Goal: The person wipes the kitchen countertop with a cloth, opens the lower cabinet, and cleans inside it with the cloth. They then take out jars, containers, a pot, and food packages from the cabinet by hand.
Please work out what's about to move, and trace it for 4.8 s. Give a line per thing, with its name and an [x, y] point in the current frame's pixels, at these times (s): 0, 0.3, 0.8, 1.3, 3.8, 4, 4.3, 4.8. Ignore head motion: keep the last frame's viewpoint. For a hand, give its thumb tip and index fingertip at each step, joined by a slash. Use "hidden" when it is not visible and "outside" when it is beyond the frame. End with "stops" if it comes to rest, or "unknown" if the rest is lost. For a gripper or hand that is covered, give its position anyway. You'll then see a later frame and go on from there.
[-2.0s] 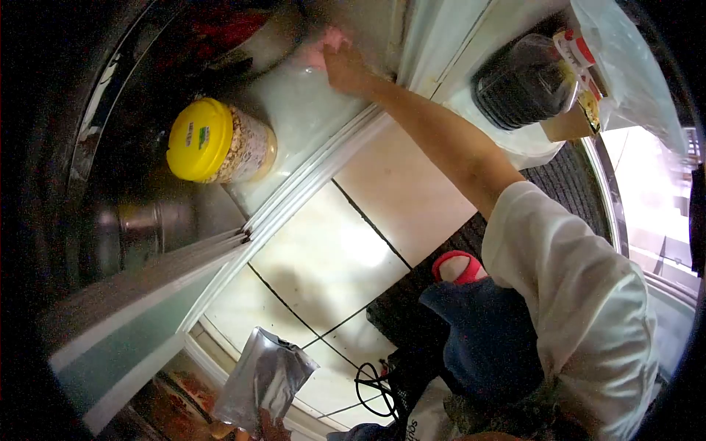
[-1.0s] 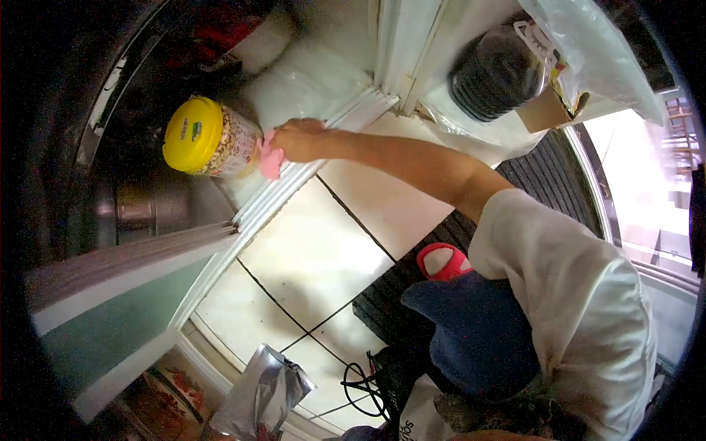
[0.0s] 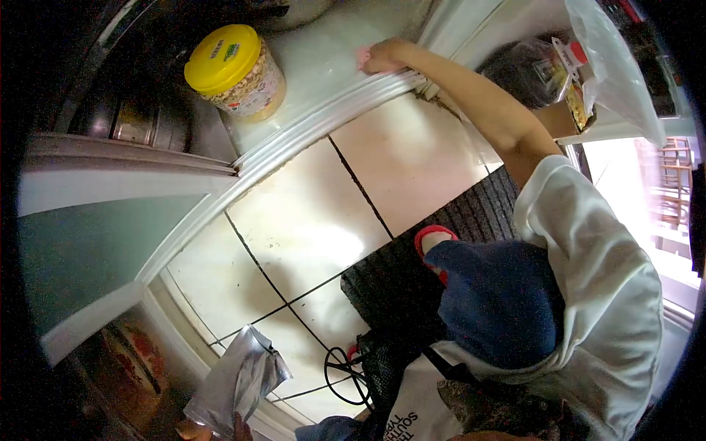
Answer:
pink cloth: [363, 57] [364, 55] [365, 60] [368, 19] [388, 56] stops
silver foil bag with wooden rolling pins: [236, 384] [237, 374] [233, 364] [252, 387] hidden [259, 402] [257, 397] [254, 394]
metal pot with two black handles: [289, 10] [289, 10] [289, 10] [289, 10] hidden outside [297, 3] [304, 10]
left hand: outside/[207, 440] outside/[203, 425] outside/[200, 434] outside/[213, 437] unknown
right hand: [368, 69]/[375, 70] [359, 67]/[367, 72] [365, 66]/[368, 66] [374, 30]/[391, 24] unknown

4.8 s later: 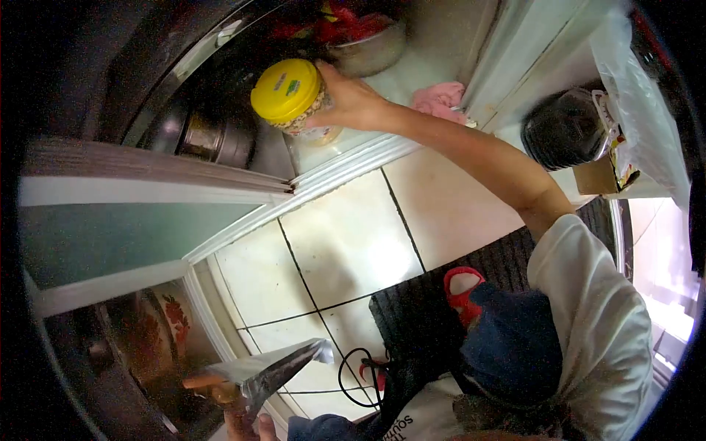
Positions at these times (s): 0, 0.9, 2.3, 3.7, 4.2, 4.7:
plastic jar with yellow lid: [296, 101] [299, 111] [265, 145] [265, 138] stops
silver foil bag with wooden rolling pins: [263, 373] [255, 383] [252, 380] [273, 379] [275, 384] [275, 390]
metal pot with two black handles: [362, 44] [362, 44] [362, 44] [352, 41] [364, 39] [364, 68]
red and yellow bag of dates: [336, 24] [336, 24] [336, 24] [336, 24] [332, 26] [308, 85]
left hand: [265, 417]/[238, 398] [260, 423]/[239, 406] [257, 419]/[241, 408] [279, 421]/[254, 402] [284, 424]/[266, 413] [283, 431]/[261, 415]
right hand: [310, 124]/[308, 72] [273, 127]/[263, 95] [254, 151]/[233, 133] [363, 24]/[360, 29] [406, 25]/[402, 24] [419, 63]/[412, 67]

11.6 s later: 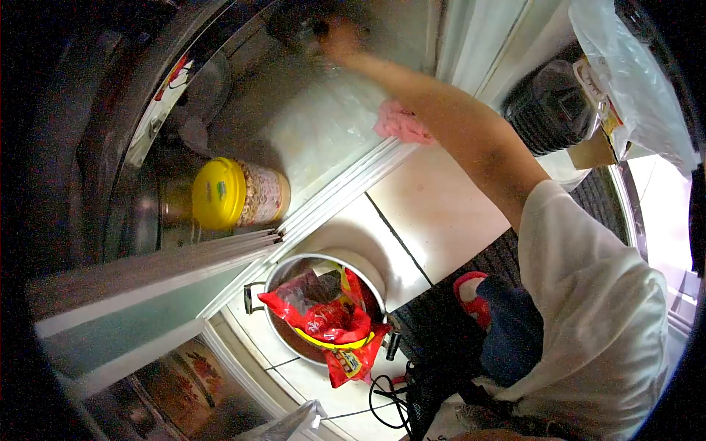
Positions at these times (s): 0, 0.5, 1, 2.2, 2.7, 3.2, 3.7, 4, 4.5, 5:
silver foil bag with wooden rolling pins: hidden hidden [284, 431] outside outside outside [354, 193] [370, 86] [368, 77] [336, 58]

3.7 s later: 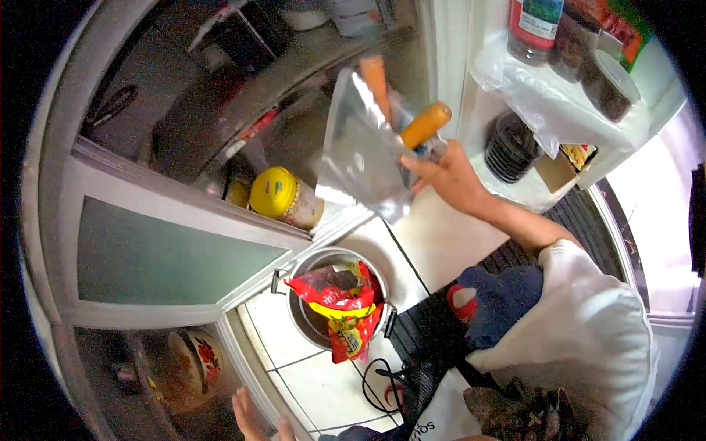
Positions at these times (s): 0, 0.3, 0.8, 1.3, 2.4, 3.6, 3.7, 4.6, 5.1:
silver foil bag with wooden rolling pins: [370, 143] [381, 123] [383, 122] [366, 111] [385, 112] hidden hidden hidden [348, 217]
red and yellow bag of dates: [331, 289] [331, 289] [331, 289] [331, 289] [331, 289] [329, 294] [325, 292] [304, 306] [295, 316]
left hand: [285, 420]/[235, 397] [287, 427]/[240, 405] [290, 415]/[246, 391] [287, 407]/[247, 384] [289, 403]/[253, 379] [345, 370]/[328, 345] [354, 363]/[336, 340] [301, 342]/[293, 320] [326, 341]/[262, 330]
right hand: [401, 164]/[399, 157] [401, 127]/[403, 128] [403, 134]/[400, 129] [389, 116]/[389, 115] [379, 135]/[380, 120] [350, 322]/[350, 299] [349, 312]/[345, 296] [290, 309]/[292, 315] [250, 312]/[263, 319]

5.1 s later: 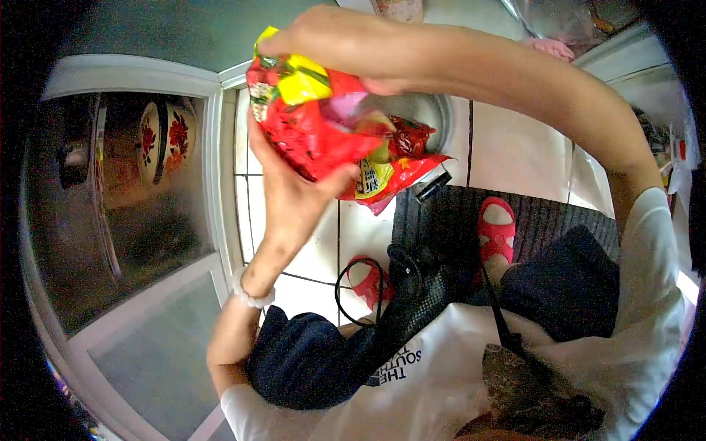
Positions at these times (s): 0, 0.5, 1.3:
red and yellow bag of dates: [312, 112] [246, 117] [216, 127]
left hand: [344, 164]/[256, 106] [222, 150]/[248, 124] [159, 181]/[192, 136]
right hand: [254, 62]/[269, 86] [295, 99]/[270, 70] [313, 103]/[312, 98]

